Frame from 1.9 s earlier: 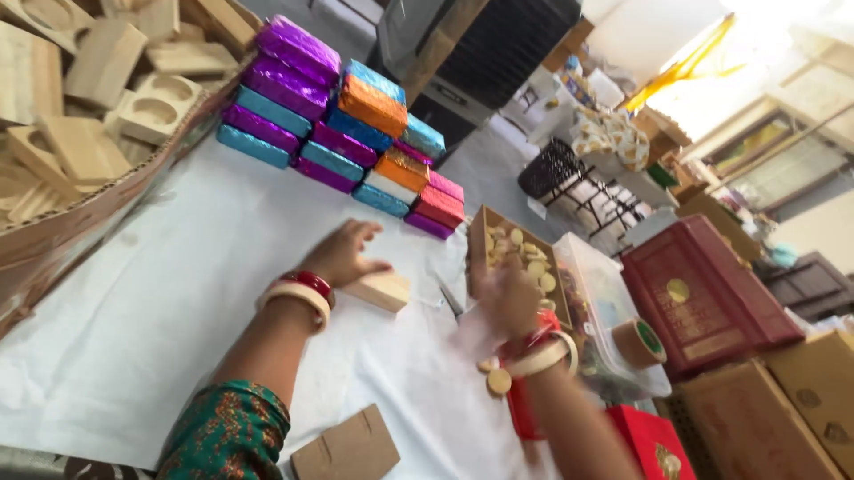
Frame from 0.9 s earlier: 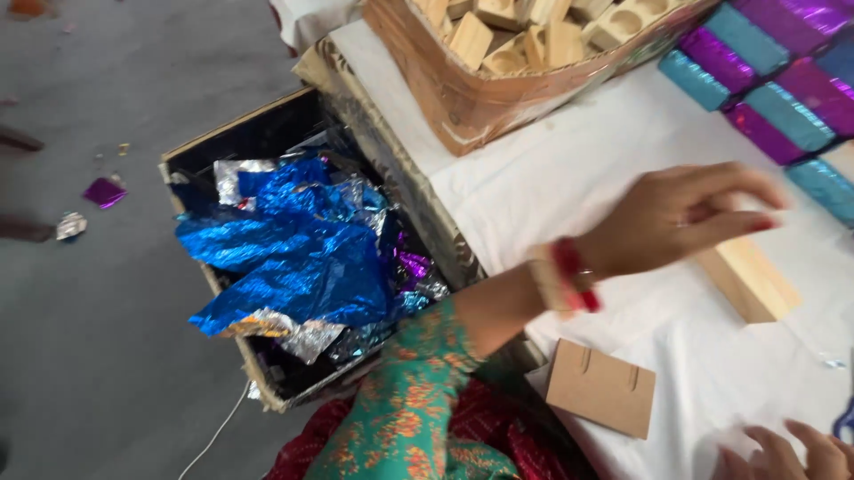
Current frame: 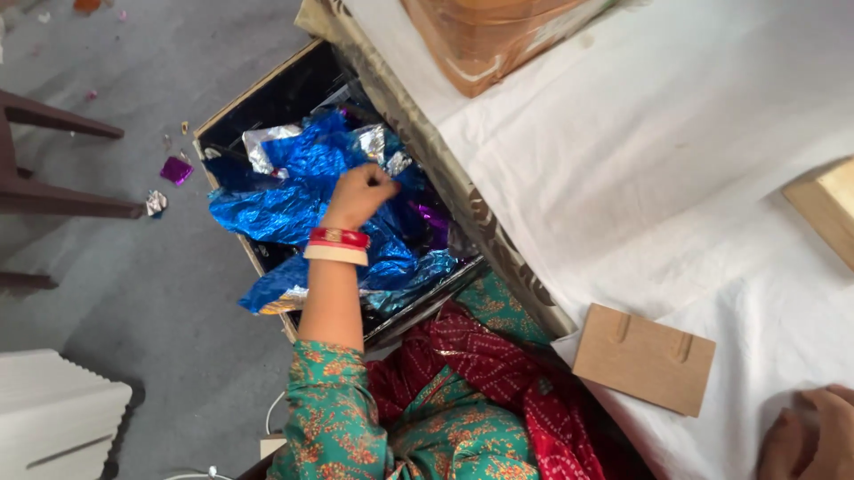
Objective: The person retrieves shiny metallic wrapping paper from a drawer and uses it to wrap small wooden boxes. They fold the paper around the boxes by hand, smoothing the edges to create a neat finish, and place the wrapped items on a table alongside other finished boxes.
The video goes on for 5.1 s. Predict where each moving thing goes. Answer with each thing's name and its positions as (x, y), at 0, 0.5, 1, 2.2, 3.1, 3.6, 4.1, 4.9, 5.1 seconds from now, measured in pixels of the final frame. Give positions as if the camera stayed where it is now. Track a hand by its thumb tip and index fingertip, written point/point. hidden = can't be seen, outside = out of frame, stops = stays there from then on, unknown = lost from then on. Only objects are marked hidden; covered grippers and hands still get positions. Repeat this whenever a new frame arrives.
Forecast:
blue and silver foil wrapping sheet: (374, 149) (371, 194) (398, 180) (418, 180) (419, 172) (420, 168) (430, 181) (450, 203) (465, 215)
large crumpled blue foil sheet: (294, 227) (294, 227) (294, 227) (269, 216) (392, 183) (269, 126) (278, 142) (324, 143) (319, 144)
flat brown cardboard piece: (643, 359) (643, 359) (643, 359) (633, 390) (716, 344) (711, 333) stops
left hand: (395, 188)/(384, 188) (343, 183)/(343, 188) (361, 184)/(366, 187) (381, 169)/(368, 157) (627, 373)/(684, 315) (400, 199)/(391, 174) (444, 218)/(413, 164) (447, 229)/(414, 165) (441, 230)/(409, 166)

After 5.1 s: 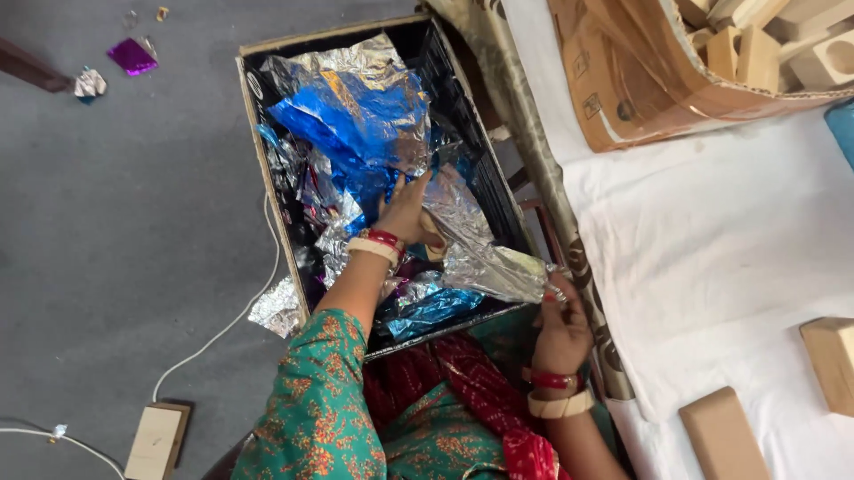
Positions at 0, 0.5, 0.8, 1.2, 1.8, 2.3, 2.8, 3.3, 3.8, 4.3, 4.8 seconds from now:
blue and silver foil wrapping sheet: (480, 247) (578, 288) (587, 256) (625, 299) (681, 345) (665, 261) (835, 473) (825, 470) (784, 367) (766, 415) (773, 426)
large crumpled blue foil sheet: (358, 117) (341, 116) (347, 128) (484, 198) stops
left hand: (442, 248)/(431, 171) (432, 237)/(432, 186) (425, 169)/(429, 180) (452, 153)/(505, 148) (662, 164)/(662, 170) (727, 68)/(746, 61) outside outside (842, 275)/(813, 275) (803, 269)/(771, 269) (813, 280)/(778, 283)
right hand: (545, 295)/(550, 278) (717, 362)/(769, 336) (746, 383)/(814, 357) (752, 402)/(803, 367) outside outside outside outside (823, 417)/(851, 418) outside outside

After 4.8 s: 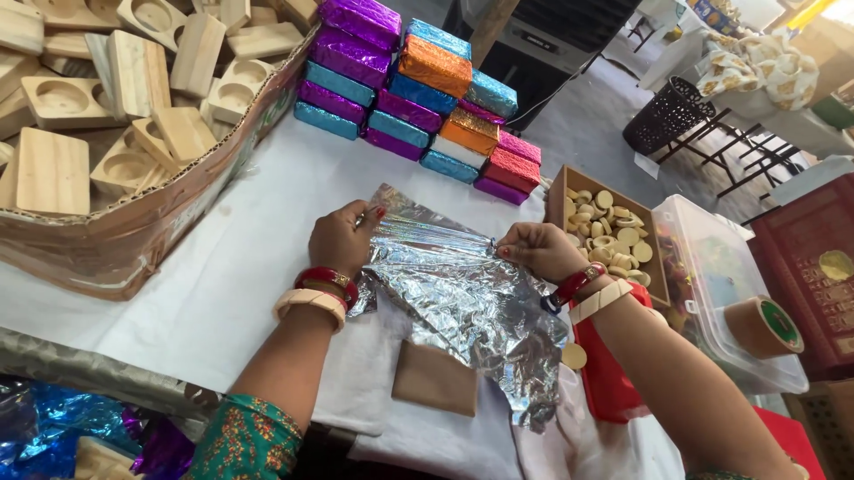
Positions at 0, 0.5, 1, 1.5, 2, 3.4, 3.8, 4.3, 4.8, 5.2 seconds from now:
blue and silver foil wrapping sheet: (460, 293) (469, 296) (440, 367) (386, 322) (355, 316) (389, 322) (378, 334) (360, 352) (370, 390) (353, 352)
small silver foil scrap: hidden hidden hidden hidden hidden hidden hidden (357, 220) (299, 203) (314, 190)
left hand: (381, 206)/(376, 220) (387, 210)/(387, 214) (401, 245)/(405, 238) (389, 224)/(384, 227) (366, 226)/(373, 219) (402, 248)/(393, 239) (385, 230)/(379, 220) (355, 202)/(358, 203) (298, 173)/(300, 178) (284, 176)/(290, 173)
right hand: (502, 251)/(501, 254) (525, 244)/(521, 240) (439, 290)/(446, 213) (417, 260)/(420, 216) (428, 245)/(412, 230) (739, 120)/(814, 116) (401, 248)/(411, 183) (389, 240)/(380, 240) (371, 283)/(365, 284) (369, 241)/(355, 245)

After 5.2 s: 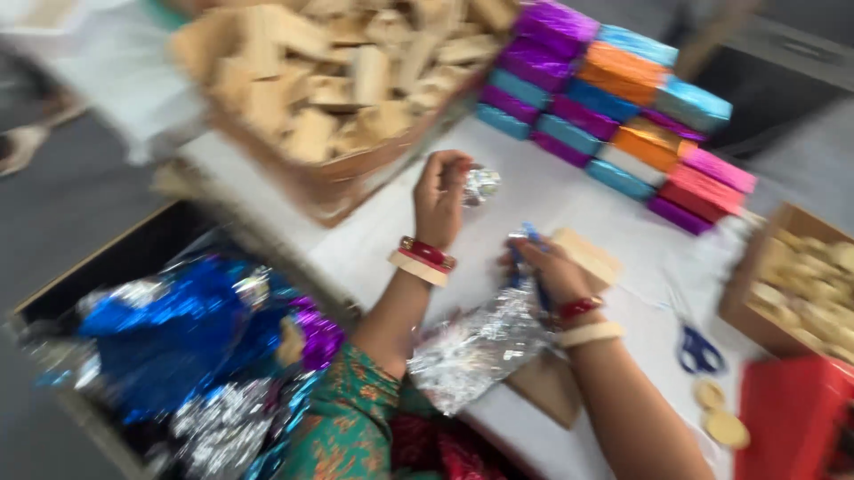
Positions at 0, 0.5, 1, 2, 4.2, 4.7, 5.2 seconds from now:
blue and silver foil wrapping sheet: (480, 340) (508, 328) (534, 308) (509, 273) (468, 245) (519, 237) (524, 223)
left hand: (459, 167)/(464, 166) (342, 228)/(373, 207) (501, 299)/(513, 252) (512, 361)/(528, 332) unknown
right hand: (522, 243)/(509, 244) (526, 240)/(514, 243) (606, 221)/(592, 212) (621, 251)/(631, 263) (566, 263)/(570, 267) (573, 265)/(582, 255) (585, 267)/(588, 245)

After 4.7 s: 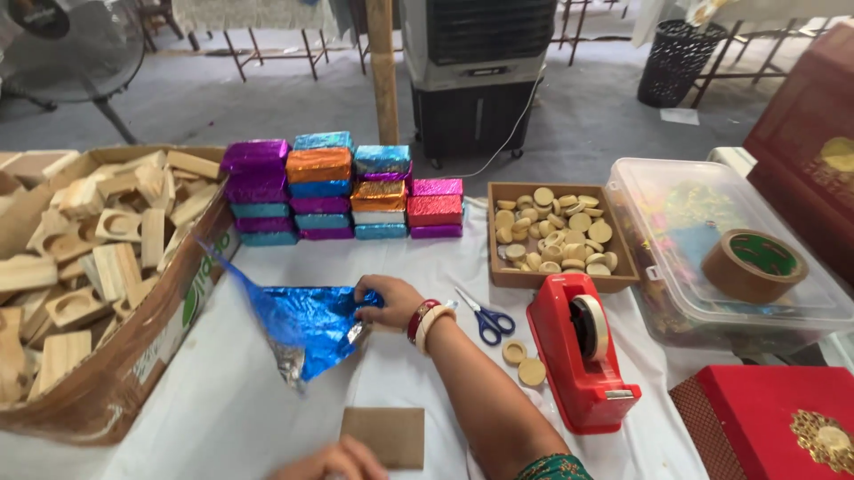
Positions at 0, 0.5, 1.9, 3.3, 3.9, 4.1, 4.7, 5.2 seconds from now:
blue and silver foil wrapping sheet: (300, 320) (299, 305) (306, 297) (318, 304) (319, 345) (324, 370) (330, 331) (323, 362)
right hand: (359, 313)/(362, 300) (371, 307)/(365, 289) (337, 301)/(329, 259) (352, 297)/(345, 255) (337, 282)/(348, 232) (356, 269)/(353, 256) (357, 268)/(357, 266) (309, 289)/(304, 280)

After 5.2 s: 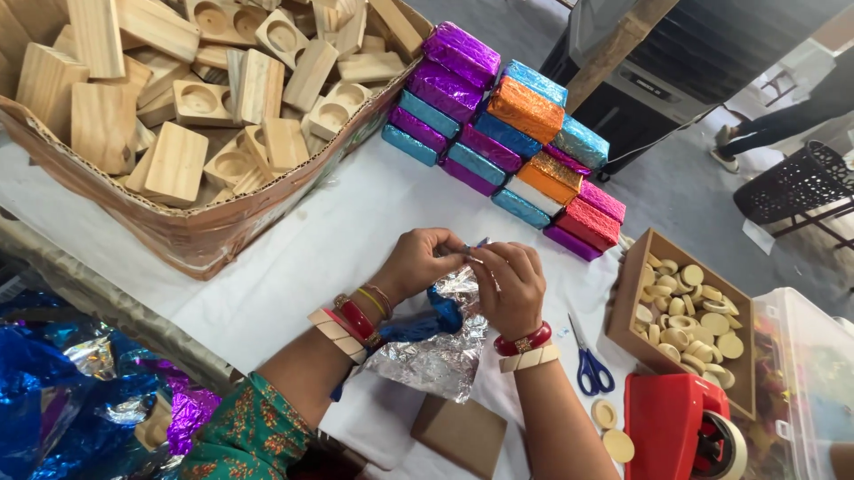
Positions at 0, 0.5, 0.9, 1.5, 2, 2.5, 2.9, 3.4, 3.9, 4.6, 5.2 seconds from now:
blue and silver foil wrapping sheet: (434, 333) (432, 337) (430, 331) (430, 364) (427, 335) (456, 298) (457, 360) (481, 340) (463, 329) (412, 315) (415, 304)
left hand: (467, 258)/(464, 253) (470, 264)/(471, 260) (462, 252)/(464, 246) (475, 299)/(473, 291) (456, 244)/(463, 241) (450, 243)/(457, 237) (474, 272)/(489, 257) (457, 282)/(456, 288) (455, 243)/(450, 243) (484, 374)/(494, 280) (494, 359)/(513, 302)
right hand: (472, 258)/(476, 248) (500, 249)/(499, 248) (493, 254)/(484, 244) (554, 233)/(549, 229) (449, 322)/(424, 324) (354, 391)/(346, 368) (520, 282)/(526, 266) (606, 275)/(597, 283) (564, 292)/(563, 300) (511, 324)/(522, 287) (821, 350)/(845, 317)

